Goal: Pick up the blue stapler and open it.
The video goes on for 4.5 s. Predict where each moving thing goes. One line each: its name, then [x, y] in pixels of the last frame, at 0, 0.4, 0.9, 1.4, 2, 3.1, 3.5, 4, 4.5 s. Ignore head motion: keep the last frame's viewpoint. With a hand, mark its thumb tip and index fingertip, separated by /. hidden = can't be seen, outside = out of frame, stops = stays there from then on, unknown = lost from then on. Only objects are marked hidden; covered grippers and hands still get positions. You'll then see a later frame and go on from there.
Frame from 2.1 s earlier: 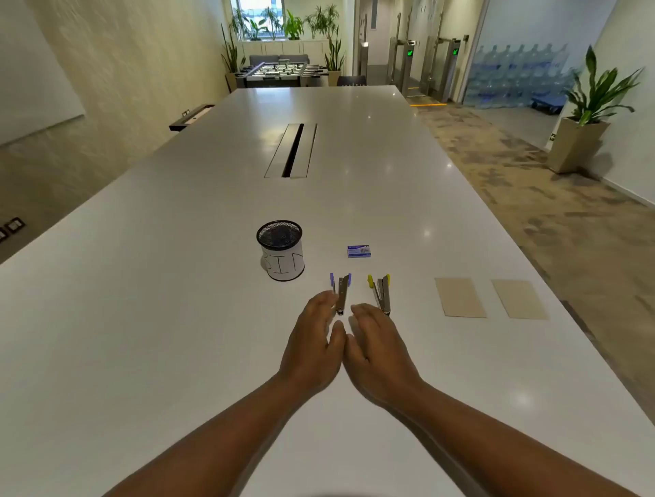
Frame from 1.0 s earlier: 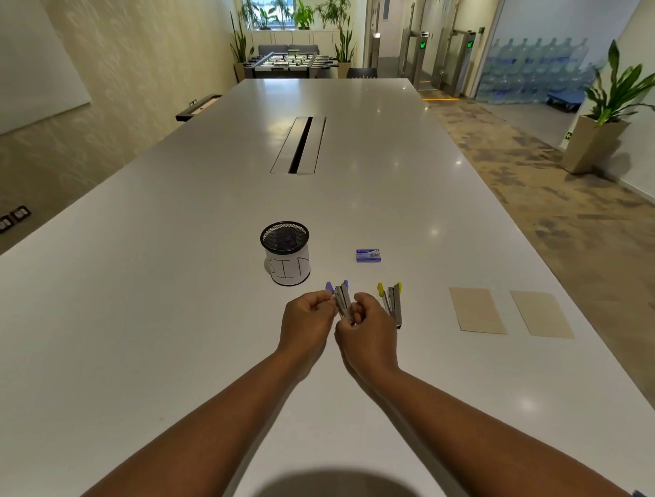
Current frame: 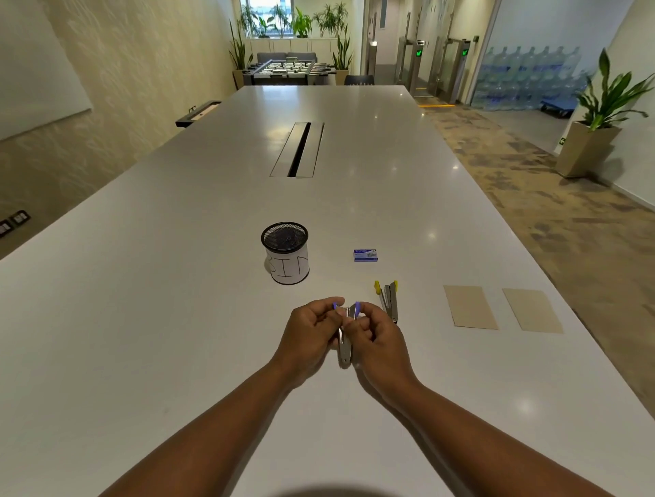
blue stapler: [345, 334] [350, 334] [328, 339] [345, 344] [358, 353] [356, 367] stops
left hand: [340, 309]/[345, 303] [335, 310]/[349, 320] [310, 289]/[322, 288] [317, 294]/[324, 292] [346, 318]/[342, 305] [340, 318]/[346, 303] [344, 317]/[350, 306] stops
right hand: [344, 315]/[344, 310] [351, 322]/[345, 327] [346, 328]/[354, 329] [369, 360]/[384, 373] [367, 379]/[379, 387] [349, 353]/[346, 313] [351, 350]/[349, 330] [353, 353]/[351, 329] [358, 360]/[356, 353]

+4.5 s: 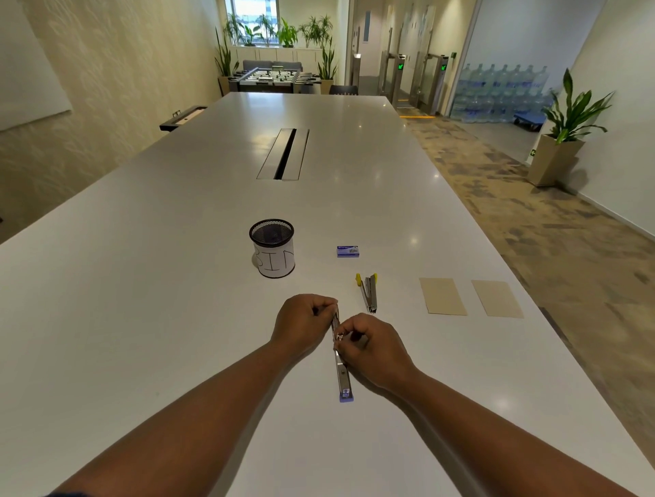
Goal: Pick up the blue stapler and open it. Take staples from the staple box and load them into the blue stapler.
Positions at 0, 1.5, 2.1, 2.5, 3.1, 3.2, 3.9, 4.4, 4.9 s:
left hand: [331, 305]/[335, 300] [329, 287]/[328, 276] [349, 253]/[339, 236] [354, 255]/[349, 244] [352, 258]/[351, 252] stops
right hand: [340, 343]/[338, 337] [374, 301]/[368, 295] [373, 257]/[371, 247] [365, 258]/[366, 243] [362, 261]/[359, 258] [364, 261]/[360, 259] [367, 254]/[359, 255] [361, 253]/[359, 255] [367, 252]/[362, 255]

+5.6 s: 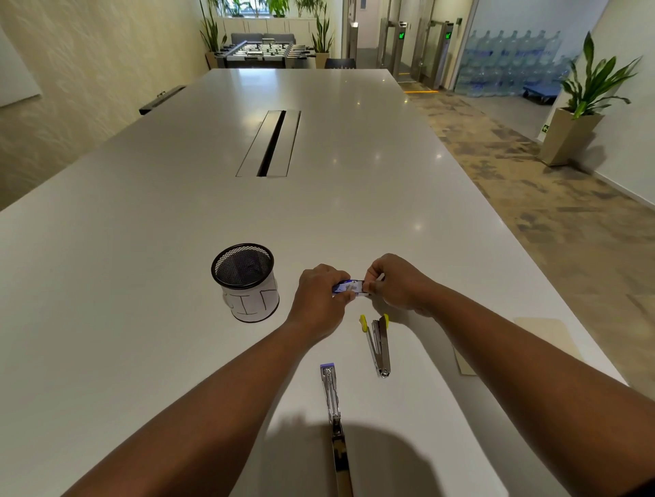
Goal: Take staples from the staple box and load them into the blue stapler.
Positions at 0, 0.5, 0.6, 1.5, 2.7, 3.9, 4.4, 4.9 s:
left hand: [351, 291]/[350, 280] [352, 291]/[350, 280] [354, 290]/[350, 278] [351, 290]/[350, 279] [353, 290]/[350, 277] [347, 284]/[345, 272] [351, 290]/[359, 296] [333, 354]/[335, 353]
right hand: [369, 285]/[370, 293] [373, 307]/[364, 310] [368, 303]/[361, 307] [377, 291]/[366, 289] [364, 287]/[363, 285] [370, 305]/[367, 300] [359, 297]/[356, 293] [352, 403]/[349, 397]

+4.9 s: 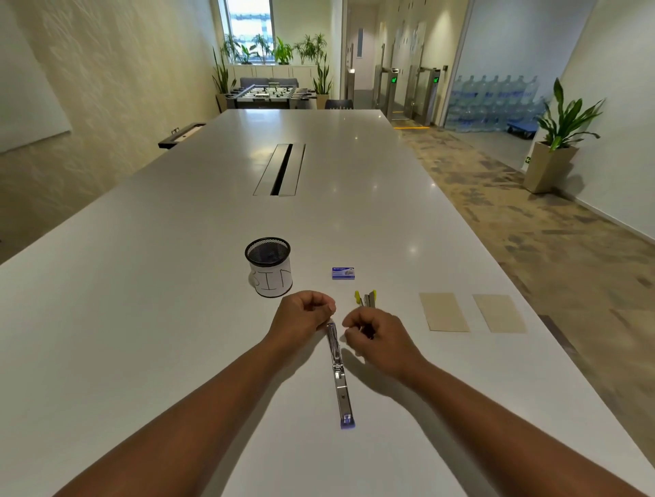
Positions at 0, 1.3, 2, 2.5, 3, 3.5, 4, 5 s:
blue stapler: [339, 373] [341, 376] [339, 372] [339, 372] [338, 373] [339, 373] [340, 371] [349, 354]
left hand: [333, 308]/[335, 307] [331, 340]/[335, 344] [332, 346]/[331, 329] [327, 332]/[331, 329] [328, 331]/[329, 330] [326, 330]/[328, 331] [331, 336]/[332, 330] [327, 329]/[309, 308]
right hand: [347, 337]/[345, 333] [334, 362]/[337, 358] [333, 363]/[338, 361] [332, 360]/[338, 361] [341, 352]/[335, 355] [335, 350]/[331, 349] [330, 354]/[340, 324] [350, 367]/[357, 333]

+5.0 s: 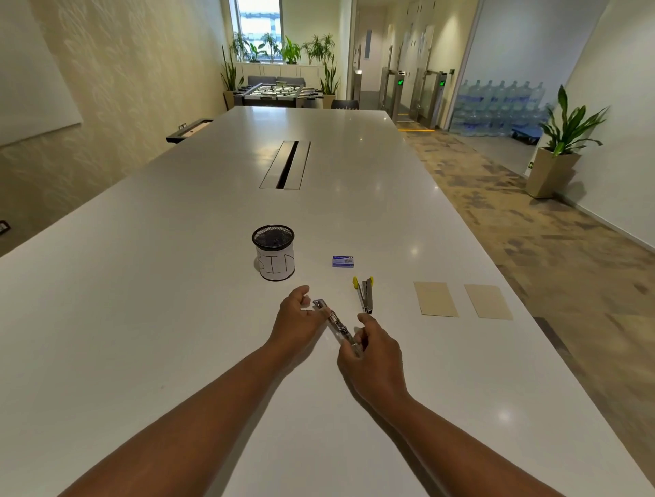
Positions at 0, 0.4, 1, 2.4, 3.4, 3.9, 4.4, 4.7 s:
blue stapler: [346, 334] [340, 330] [335, 321] [336, 327] [338, 332] stops
left hand: [326, 309]/[310, 290] [324, 310]/[315, 291] [333, 315]/[331, 301] [322, 302]/[338, 310] [335, 298]/[330, 325] [332, 297]/[329, 322] stops
right hand: [347, 342]/[353, 312] [350, 343]/[351, 317] [338, 330]/[334, 313] [320, 337]/[331, 328] [330, 337]/[347, 343] stops

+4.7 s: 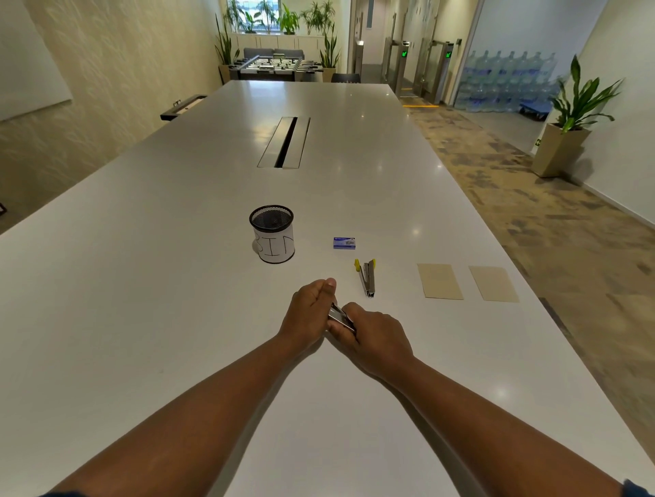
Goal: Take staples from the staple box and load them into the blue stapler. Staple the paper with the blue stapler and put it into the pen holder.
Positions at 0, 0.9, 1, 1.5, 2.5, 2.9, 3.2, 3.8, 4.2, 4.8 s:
blue stapler: [340, 317] [464, 286] [482, 289] [488, 290] [495, 294] [487, 290] [443, 265] [399, 258] [404, 257] [411, 253]
beige paper square: [440, 281] [440, 281] [440, 281] [446, 282] [440, 334] [436, 269] [397, 269] [350, 265] [353, 262] [362, 263]
left hand: [330, 279]/[333, 305] [422, 285]/[426, 276] [440, 291]/[437, 266] [445, 295]/[436, 271] [445, 341]/[427, 304] [437, 276]/[441, 272] [393, 274]/[402, 257] [348, 262]/[351, 247] [334, 273]/[352, 251] [342, 268]/[361, 248]
right hand: [329, 321]/[345, 322] [463, 299]/[463, 299] [473, 299]/[475, 304] [477, 296]/[478, 304] [479, 295]/[485, 304] [466, 275]/[457, 290] [413, 258]/[411, 256] [372, 262]/[372, 260] [375, 260]/[373, 259] [387, 255]/[383, 264]

